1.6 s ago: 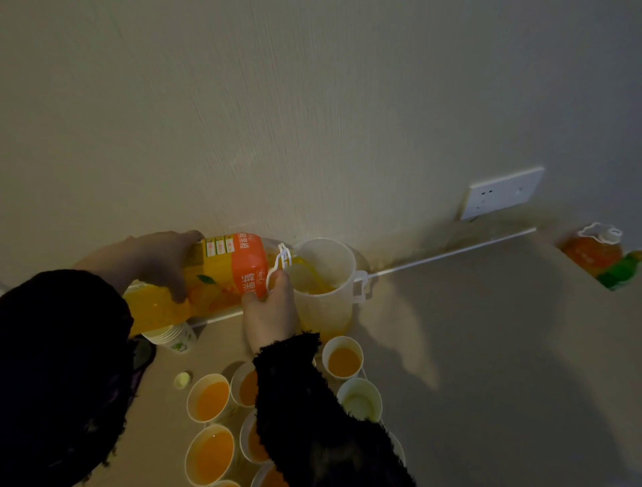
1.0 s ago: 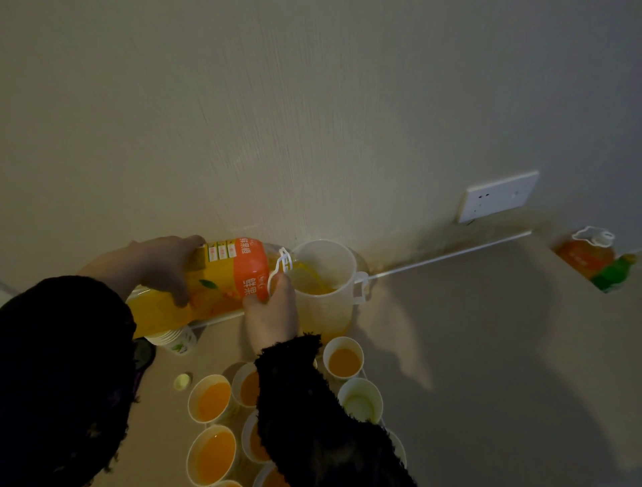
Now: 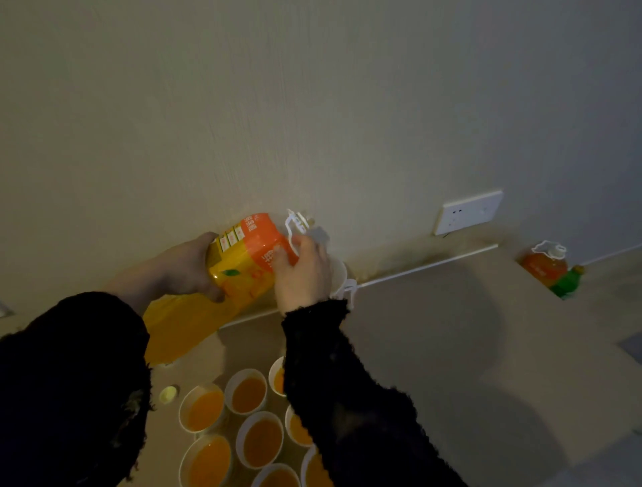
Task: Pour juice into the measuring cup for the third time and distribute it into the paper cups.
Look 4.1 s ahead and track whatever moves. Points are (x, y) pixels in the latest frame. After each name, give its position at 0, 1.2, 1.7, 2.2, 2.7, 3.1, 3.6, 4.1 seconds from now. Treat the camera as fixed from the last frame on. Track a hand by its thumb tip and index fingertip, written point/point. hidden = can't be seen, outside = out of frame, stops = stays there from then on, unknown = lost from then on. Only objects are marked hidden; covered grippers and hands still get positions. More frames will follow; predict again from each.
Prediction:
large orange juice bottle: (229, 281) (208, 317) (206, 314) stops
clear plastic measuring cup: (336, 280) (336, 280) (336, 280) (336, 280) (336, 280) (316, 298) (323, 271) (355, 290)
left hand: (230, 305)/(226, 244) (207, 306)/(173, 278) (202, 302)/(171, 275) (177, 332)/(137, 316) (216, 337)/(187, 332) (237, 358)/(230, 357) (201, 378)/(213, 370) (197, 357)/(215, 356)
right hand: (276, 244)/(288, 230) (173, 248)/(161, 260) (169, 291)/(168, 276) (278, 250)/(275, 249) (342, 270)/(345, 283) (333, 272)/(333, 291) (342, 235)/(348, 258) (382, 239)/(389, 258)

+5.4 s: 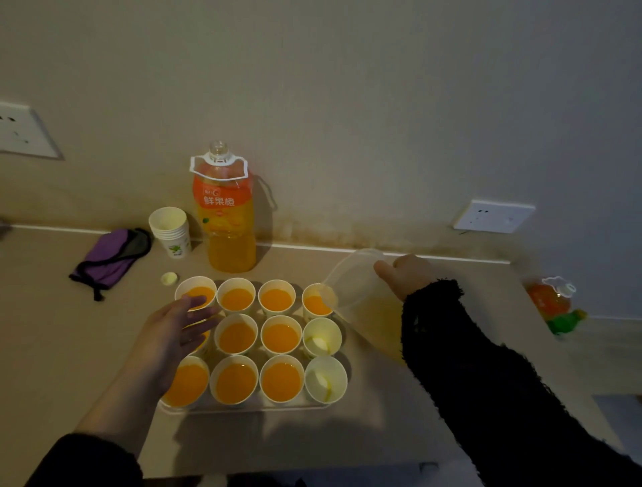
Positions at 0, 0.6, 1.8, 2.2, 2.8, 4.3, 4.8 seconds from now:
clear plastic measuring cup: (371, 303) (378, 307) (375, 300) (375, 300) (373, 299) (391, 327) (388, 341)
left hand: (191, 296)/(210, 298) (192, 291)/(212, 294) (189, 293)/(207, 297) (192, 294)/(208, 297) (191, 292)/(210, 296) (199, 283)/(241, 289) (181, 295)/(227, 301)
right hand: (375, 263)/(398, 285) (371, 265)/(387, 278) (364, 260)/(387, 274) (365, 259)/(391, 272) (363, 259)/(390, 274) (392, 287)/(423, 306) (379, 296)/(411, 316)

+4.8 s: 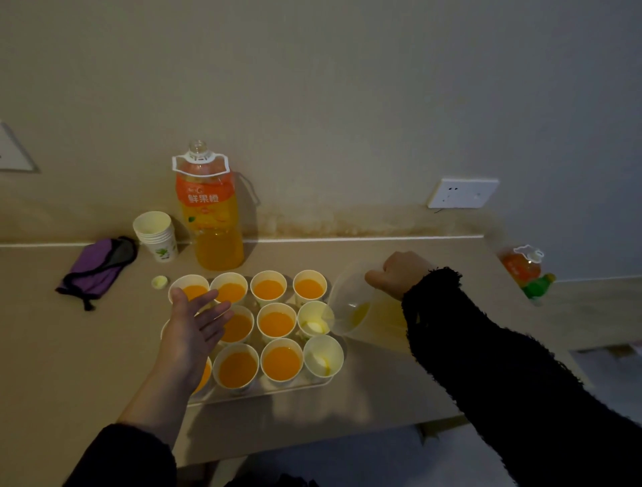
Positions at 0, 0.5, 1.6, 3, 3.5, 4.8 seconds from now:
clear plastic measuring cup: (376, 310) (373, 311) (368, 303) stops
right hand: (365, 272)/(395, 285) (359, 270)/(385, 280) (351, 265)/(378, 275) stops

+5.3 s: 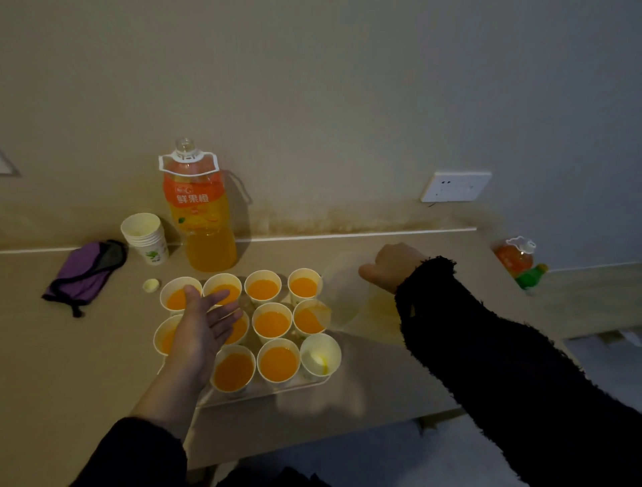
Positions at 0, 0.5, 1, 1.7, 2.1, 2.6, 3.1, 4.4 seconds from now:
clear plastic measuring cup: (368, 302) (373, 323) (366, 321) stops
left hand: (190, 285)/(233, 291) (188, 290)/(232, 293) (180, 294)/(226, 297) (182, 290)/(226, 295) (182, 289)/(227, 294) (187, 289)/(229, 294) stops
right hand: (360, 264)/(389, 276) (355, 291)/(389, 291) (346, 289)/(378, 291) (343, 290)/(373, 292) stops

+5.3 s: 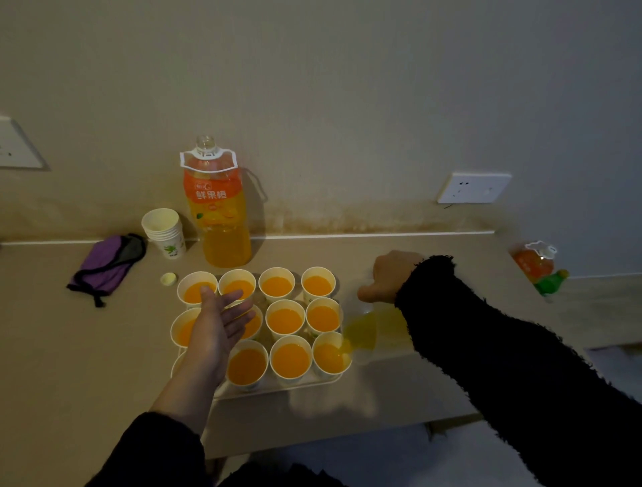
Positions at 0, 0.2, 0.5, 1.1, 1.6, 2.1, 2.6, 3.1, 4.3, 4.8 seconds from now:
clear plastic measuring cup: (379, 319) (379, 318) (378, 319) (378, 320) (382, 319) (386, 288) (363, 268) (357, 266) (353, 265) (360, 264)
left hand: (205, 286)/(246, 291) (205, 286)/(246, 291) (203, 287)/(245, 293) (206, 285)/(245, 291) (201, 280)/(244, 285) (192, 273)/(237, 276) (163, 273)/(209, 272) (154, 270)/(200, 271) (156, 269)/(200, 271) (159, 265)/(202, 267)
right hand: (357, 288)/(389, 289) (356, 287)/(389, 287) (355, 287)/(389, 289) (355, 288)/(387, 290) (366, 282)/(397, 285) (376, 245)/(406, 260) (352, 224)/(373, 244) (341, 228)/(356, 234) (333, 230)/(360, 241) (355, 227)/(377, 241)

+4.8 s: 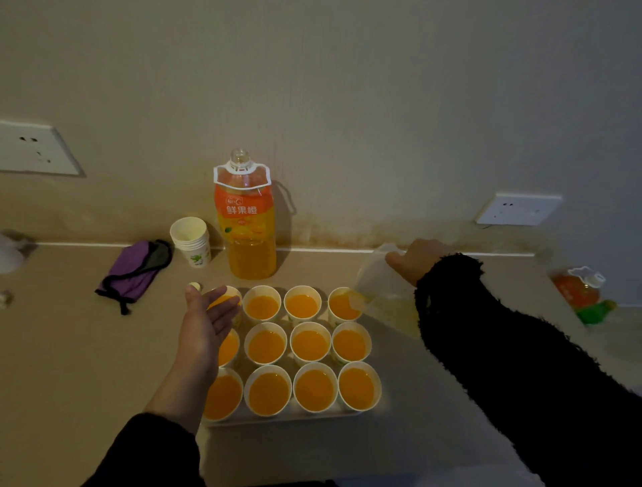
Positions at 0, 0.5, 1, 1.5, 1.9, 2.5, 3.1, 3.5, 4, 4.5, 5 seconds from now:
clear plastic measuring cup: (394, 292) (373, 280) (351, 282) (346, 284) (344, 281) (342, 279) (340, 279) (340, 280) (358, 275) (333, 293) (310, 291)
left hand: (187, 285)/(229, 286) (171, 291)/(217, 290) (141, 307)/(192, 302) (138, 313)/(189, 307) (137, 314)/(188, 307) (142, 314)/(190, 306) (137, 314)/(187, 307) (139, 315)/(187, 308) (128, 326)/(179, 310) (121, 341)/(174, 323) (104, 348)/(161, 327)
right hand: (390, 251)/(414, 268) (372, 236)/(400, 252) (333, 246)/(362, 257) (326, 247)/(356, 258) (323, 245)/(354, 254) (320, 244)/(351, 253) (316, 245)/(348, 253) (319, 243)/(350, 253) (356, 228)/(384, 250) (325, 240)/(357, 255) (290, 242)/(317, 259)

